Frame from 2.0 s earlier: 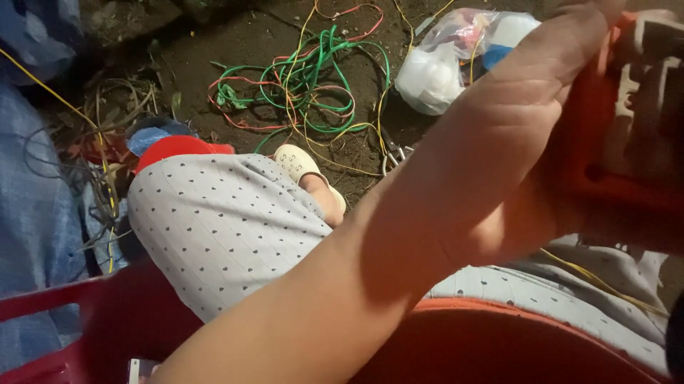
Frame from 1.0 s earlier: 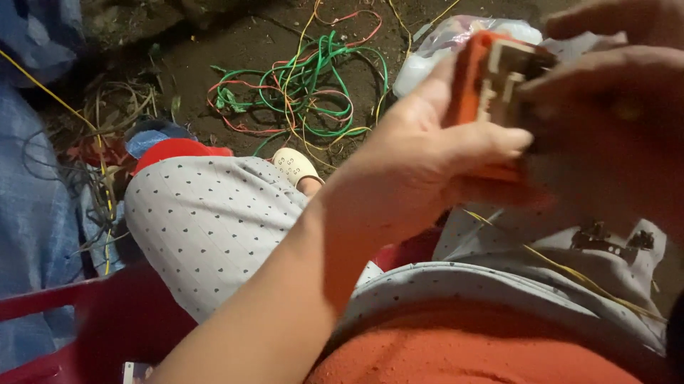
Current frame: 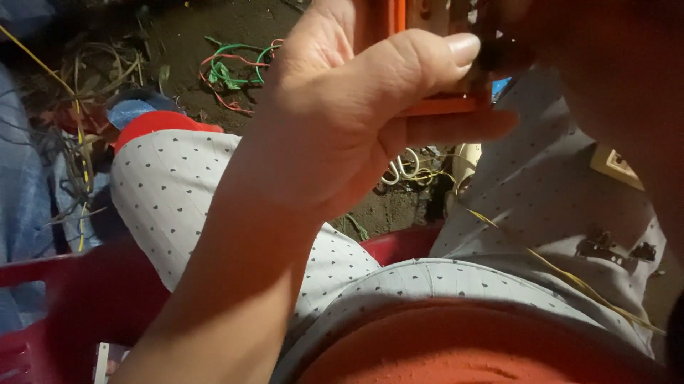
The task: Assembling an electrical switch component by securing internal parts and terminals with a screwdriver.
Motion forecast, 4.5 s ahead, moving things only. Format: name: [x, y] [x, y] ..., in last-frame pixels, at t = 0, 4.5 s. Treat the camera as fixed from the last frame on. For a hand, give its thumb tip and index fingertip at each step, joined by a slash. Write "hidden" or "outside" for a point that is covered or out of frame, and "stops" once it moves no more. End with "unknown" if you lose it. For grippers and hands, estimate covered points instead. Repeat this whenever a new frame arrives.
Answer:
orange electrical switch housing: [440, 43] [450, 86]
left hand: [462, 50]/outside [471, 63]/[485, 47]

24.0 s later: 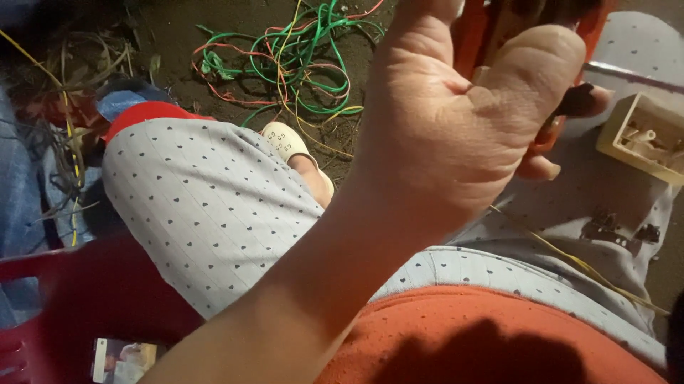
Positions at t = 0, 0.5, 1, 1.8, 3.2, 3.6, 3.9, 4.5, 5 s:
orange electrical switch housing: [529, 48] [505, 42] [487, 42] [460, 49] [453, 7] [449, 14] outside outside outside
yellow-handled screwdriver: hidden hidden hidden [592, 110] [594, 72] [620, 68] [632, 54] [658, 53] [678, 27]
left hand: [568, 38]/outside [531, 41]/outside [509, 42]/outside [477, 51]/[469, 0] [468, 4]/outside [464, 1]/outside outside outside outside

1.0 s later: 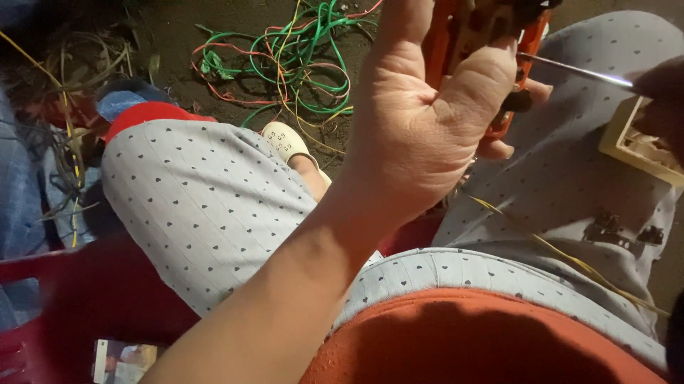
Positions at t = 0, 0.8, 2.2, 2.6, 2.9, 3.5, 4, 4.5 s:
orange electrical switch housing: [486, 45] [459, 52] [452, 9] [448, 16] outside outside outside outside
yellow-handled screwdriver: hidden [594, 113] [596, 73] [622, 69] [634, 56] [661, 55] [681, 29] [649, 23]
left hand: [508, 46]/outside [476, 54]/[468, 2] [467, 6]/outside [463, 2]/outside outside outside outside outside

